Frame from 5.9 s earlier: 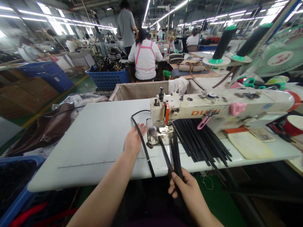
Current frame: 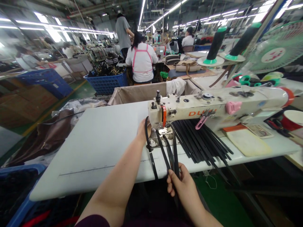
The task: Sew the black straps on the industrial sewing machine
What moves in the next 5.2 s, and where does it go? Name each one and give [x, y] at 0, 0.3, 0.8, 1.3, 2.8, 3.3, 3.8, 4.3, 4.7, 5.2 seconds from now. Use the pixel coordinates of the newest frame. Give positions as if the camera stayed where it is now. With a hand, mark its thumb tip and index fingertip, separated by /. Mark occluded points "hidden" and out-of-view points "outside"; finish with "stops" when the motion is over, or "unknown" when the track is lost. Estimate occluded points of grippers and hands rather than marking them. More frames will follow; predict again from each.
long looped black strap: [149, 145] [149, 150] [154, 148] [156, 147] [150, 149] [151, 148] [149, 147] [150, 148] stops
left hand: [153, 124]/[155, 121] [157, 138]/[159, 136] [157, 140]/[160, 137] [159, 141]/[159, 137] [154, 127]/[156, 125] [153, 127]/[154, 128] [152, 127]/[153, 126] unknown
right hand: [168, 167]/[171, 168] [169, 169]/[170, 171] [177, 171]/[176, 178] [174, 172]/[173, 173] [167, 166]/[168, 162] [166, 162]/[167, 160] [166, 162]/[168, 160] [167, 163]/[168, 162] [172, 164]/[168, 165] [177, 169]/[176, 176]

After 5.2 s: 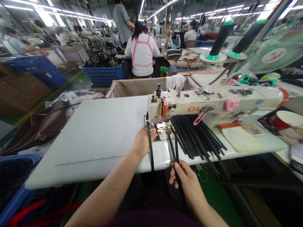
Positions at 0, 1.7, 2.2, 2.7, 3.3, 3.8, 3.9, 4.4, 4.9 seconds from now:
long looped black strap: [150, 143] hidden hidden [146, 141] [154, 141] [154, 137] [155, 135] [151, 134] [136, 140]
bunch of black straps: [174, 154] [168, 154] [168, 153] [169, 154] [171, 155] [170, 155] [169, 155] [168, 153] [165, 152]
right hand: [173, 161]/[172, 168] [165, 160]/[168, 153] [164, 158]/[167, 153] [164, 159]/[167, 154] [166, 160]/[166, 161] [169, 162]/[166, 166] [170, 163]/[166, 163] [169, 162]/[166, 164] [167, 163]/[164, 159]

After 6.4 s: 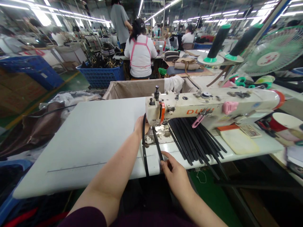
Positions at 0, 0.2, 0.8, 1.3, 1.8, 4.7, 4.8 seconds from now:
long looped black strap: [143, 143] [143, 143] [150, 145] [150, 142] [149, 143] hidden [144, 141]
bunch of black straps: hidden hidden [179, 134] [177, 135] [176, 133] [171, 157] [171, 157]
left hand: [152, 121]/[152, 120] [150, 120]/[151, 118] [154, 138]/[157, 135] [154, 137]/[156, 134] [154, 136]/[156, 134] unknown
right hand: [163, 161]/[161, 153] [163, 162]/[162, 153] [176, 151]/[174, 146] [178, 146]/[184, 138] [179, 145]/[179, 143] [167, 173]/[167, 171] [167, 172]/[166, 171]

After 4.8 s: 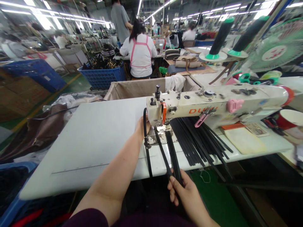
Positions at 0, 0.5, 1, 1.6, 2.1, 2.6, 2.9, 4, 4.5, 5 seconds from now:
long looped black strap: [146, 141] [143, 145] [146, 145] [144, 143] [143, 141] [132, 145] [137, 145] [147, 144] [149, 143] [147, 142]
left hand: [154, 119]/[154, 114] [154, 136]/[157, 133] [157, 137]/[158, 133] [156, 137]/[158, 133] [156, 137]/[158, 133] [151, 136]/[155, 135] [146, 134]/[149, 132] [154, 121]/[155, 118] [150, 121]/[151, 122] [150, 120]/[153, 118]
right hand: [170, 174]/[169, 172] [171, 173]/[169, 172] [177, 173]/[174, 177] [175, 174]/[174, 176] [177, 172]/[174, 175] [174, 175]/[171, 174] [169, 172]/[168, 170] [166, 163]/[168, 164] [166, 162]/[168, 165] [167, 162]/[166, 161]

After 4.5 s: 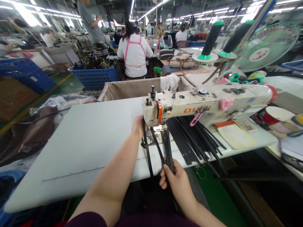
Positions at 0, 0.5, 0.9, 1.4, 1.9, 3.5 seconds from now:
left hand: [146, 121]/[147, 122] [146, 120]/[149, 118] [151, 136]/[153, 134] stops
right hand: [163, 161]/[165, 164] [164, 162]/[163, 160] [166, 163]/[164, 161] [173, 164]/[170, 168] [172, 167]/[172, 173] [163, 160]/[164, 161]

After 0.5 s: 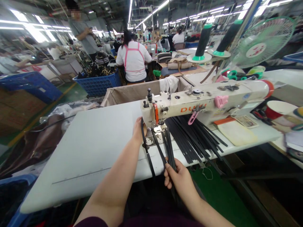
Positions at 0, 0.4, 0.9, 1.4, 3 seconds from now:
long looped black strap: [145, 144] [149, 146] [151, 146] [146, 143] hidden
left hand: [147, 122]/[149, 120] [151, 137]/[154, 135] stops
right hand: [164, 161]/[165, 160] [166, 162]/[165, 161] [173, 162]/[171, 167] [172, 165]/[173, 172] [163, 159]/[165, 160]

